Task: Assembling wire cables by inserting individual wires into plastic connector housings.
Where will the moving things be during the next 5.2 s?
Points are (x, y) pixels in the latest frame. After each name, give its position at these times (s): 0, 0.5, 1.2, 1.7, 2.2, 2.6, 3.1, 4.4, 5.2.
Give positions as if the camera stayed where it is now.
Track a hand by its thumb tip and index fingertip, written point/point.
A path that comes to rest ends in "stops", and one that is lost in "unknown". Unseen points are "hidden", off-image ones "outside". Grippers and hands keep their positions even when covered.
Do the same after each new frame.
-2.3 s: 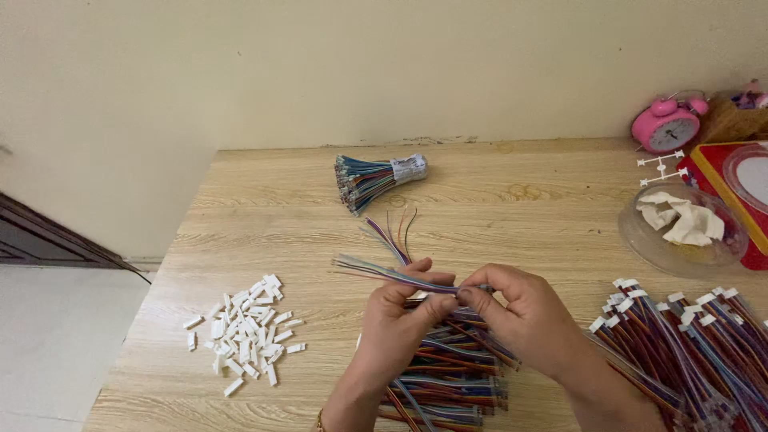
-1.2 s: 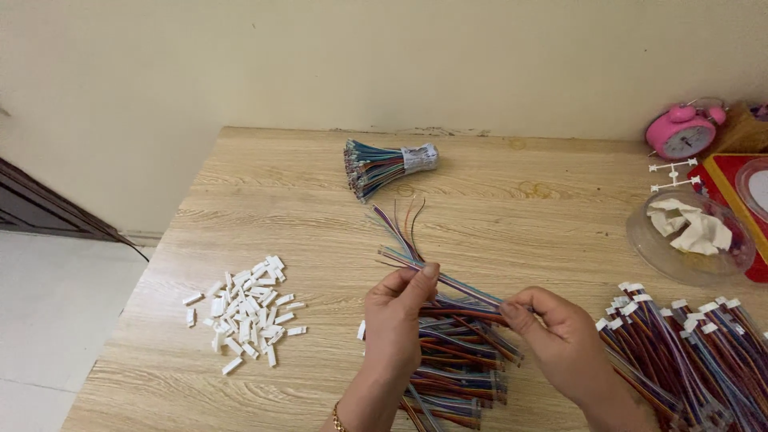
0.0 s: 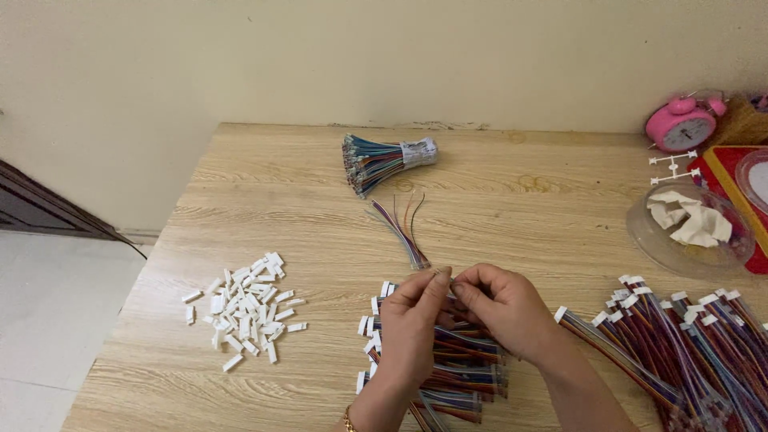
left hand: (441, 276)/(453, 274) (439, 279)/(449, 283) (429, 275)/(451, 279) (442, 280)/(448, 284) (441, 280)/(449, 284) (440, 281)/(451, 282) (438, 278)/(448, 281) (431, 278)/(440, 281) (433, 298)/(445, 274)

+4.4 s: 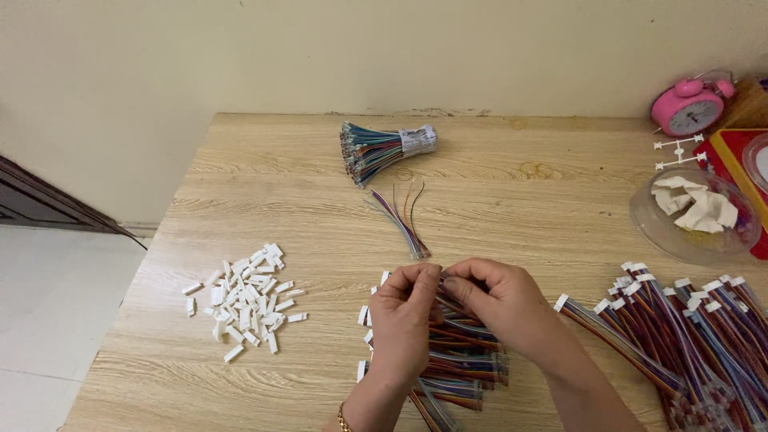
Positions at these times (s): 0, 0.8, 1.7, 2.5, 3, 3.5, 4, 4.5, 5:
white plastic connector housing: hidden hidden (391, 282) (423, 296) (427, 295) (425, 294) (427, 291) stops
left hand: (430, 269)/(439, 273) (432, 290)/(443, 266) (413, 278)/(404, 259) (417, 289)/(424, 295) (420, 287)/(425, 295) (417, 286)/(421, 295) (418, 285)/(423, 292) (428, 292)/(436, 291) (431, 297)/(439, 293)
right hand: (450, 283)/(443, 283) (455, 282)/(451, 289) (456, 282)/(451, 287) (449, 290)/(450, 295) (446, 296)/(451, 302) (444, 298)/(450, 301) (445, 291)/(449, 302) (446, 296)/(456, 301) (449, 296)/(458, 302)

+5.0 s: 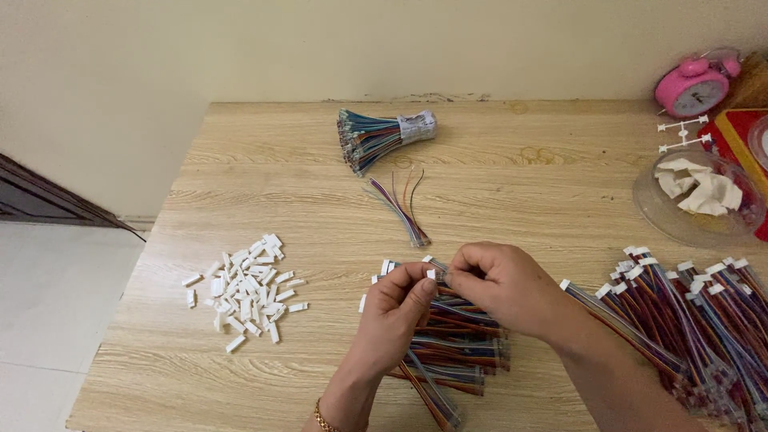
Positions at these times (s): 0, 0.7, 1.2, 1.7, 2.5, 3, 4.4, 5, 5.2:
multicolored wire cable: (444, 277) (446, 283) (466, 295) (456, 305) (462, 302) (462, 302) (462, 302) hidden hidden
multicolored wire cable: (403, 214) (403, 214) (403, 214) (403, 214) (426, 181) (405, 229) (446, 241) (434, 247) (438, 248)
white plastic connector housing: (432, 275) (433, 282) (428, 281) (415, 284) hidden hidden hidden hidden hidden
left hand: (430, 281)/(438, 277) (431, 284)/(441, 279) (422, 275)/(431, 276) (413, 288)/(419, 288) (396, 269)/(392, 247) (447, 255)/(453, 260) (364, 232)/(377, 230) (420, 242)/(427, 247) (425, 246)/(433, 250)
right hand: (448, 280)/(457, 286) (446, 288)/(452, 281) (442, 280)/(444, 286) (427, 287)/(435, 294) (464, 210)/(455, 217) (460, 263)/(450, 246) (498, 268)/(494, 261) (437, 254)/(435, 241) (442, 253)/(435, 244)

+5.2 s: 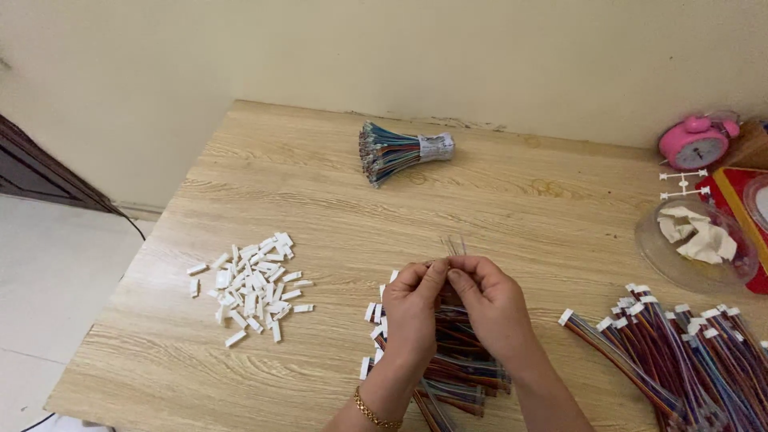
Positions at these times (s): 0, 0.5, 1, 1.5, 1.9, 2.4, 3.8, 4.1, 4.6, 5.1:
multicolored wire cable: (456, 266) (473, 265) (482, 269) (489, 277) (491, 274) (495, 277) (485, 274) (488, 271) (487, 277) (479, 276)
left hand: (440, 263)/(448, 268) (447, 271)/(458, 268) (443, 274)/(458, 274) (453, 285)/(452, 286) (462, 276)/(455, 278) (454, 279)/(465, 270) (467, 285)/(471, 282) (463, 281)/(467, 286) (456, 283)/(465, 296) (452, 278)/(464, 286)
right hand: (455, 272)/(449, 263) (456, 286)/(448, 284) (468, 286)/(465, 291) (471, 302)/(472, 303) (476, 293)/(475, 296) (486, 292)/(484, 297) (483, 291)/(479, 290) (478, 291)/(478, 287) (477, 296)/(475, 295) (467, 291)/(463, 296)

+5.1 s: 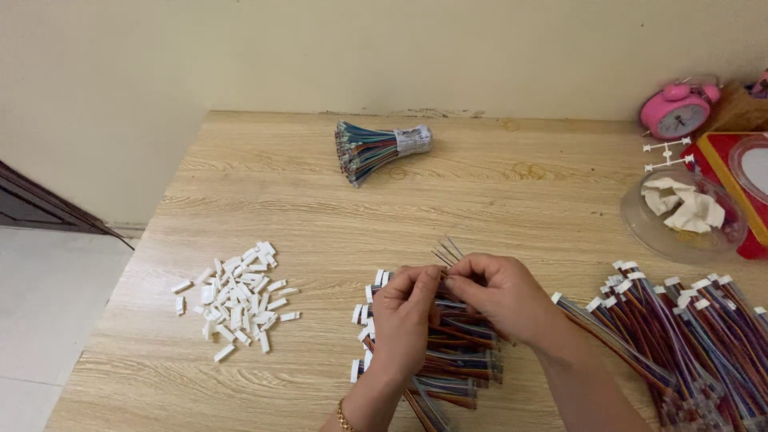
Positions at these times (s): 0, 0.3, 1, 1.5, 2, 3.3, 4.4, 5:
multicolored wire cable: (456, 266) (458, 267) (451, 271) (450, 271) (441, 272) (444, 260) (427, 269) (434, 267)
left hand: (432, 271)/(445, 278) (406, 260)/(436, 276) (435, 273)/(440, 278) (411, 259)/(429, 279) (418, 268)/(427, 280) (413, 269)/(426, 274) (406, 273)/(415, 273) (412, 275)/(416, 274)
right hand: (449, 282)/(446, 288) (453, 278)/(450, 284) (449, 282)/(445, 286) (446, 283)/(449, 289) (441, 281)/(439, 288) (436, 275)/(438, 274) (427, 283)/(425, 290) (438, 283)/(435, 285)

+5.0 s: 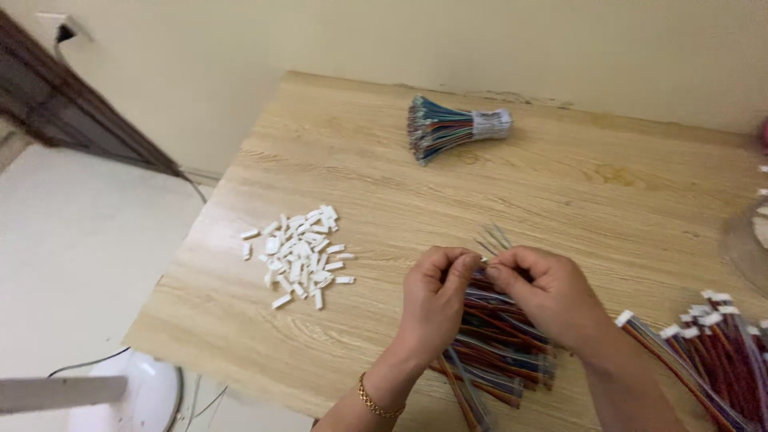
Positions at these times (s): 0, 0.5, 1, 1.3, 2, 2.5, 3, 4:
multicolored wire cable: (494, 256) (487, 263) (493, 266) (501, 268) (512, 286) (510, 289) (513, 289) (529, 296)
white plastic connector housing: hidden hidden (440, 272) (468, 284) (468, 280) (469, 284) (469, 285) (478, 279)
left hand: (471, 259)/(474, 259) (342, 285)/(341, 276) (435, 277)/(439, 266) (459, 280)/(468, 269) (461, 276)/(473, 264) (463, 279)/(475, 268) (463, 281)/(476, 270) (469, 273)/(482, 266)
right hand: (494, 272)/(491, 274) (486, 277)/(480, 280) (491, 281)/(487, 288) (495, 285)/(493, 292) (492, 299)/(497, 306) (491, 300)/(494, 311) (490, 302)/(496, 313) (495, 293)/(503, 299)

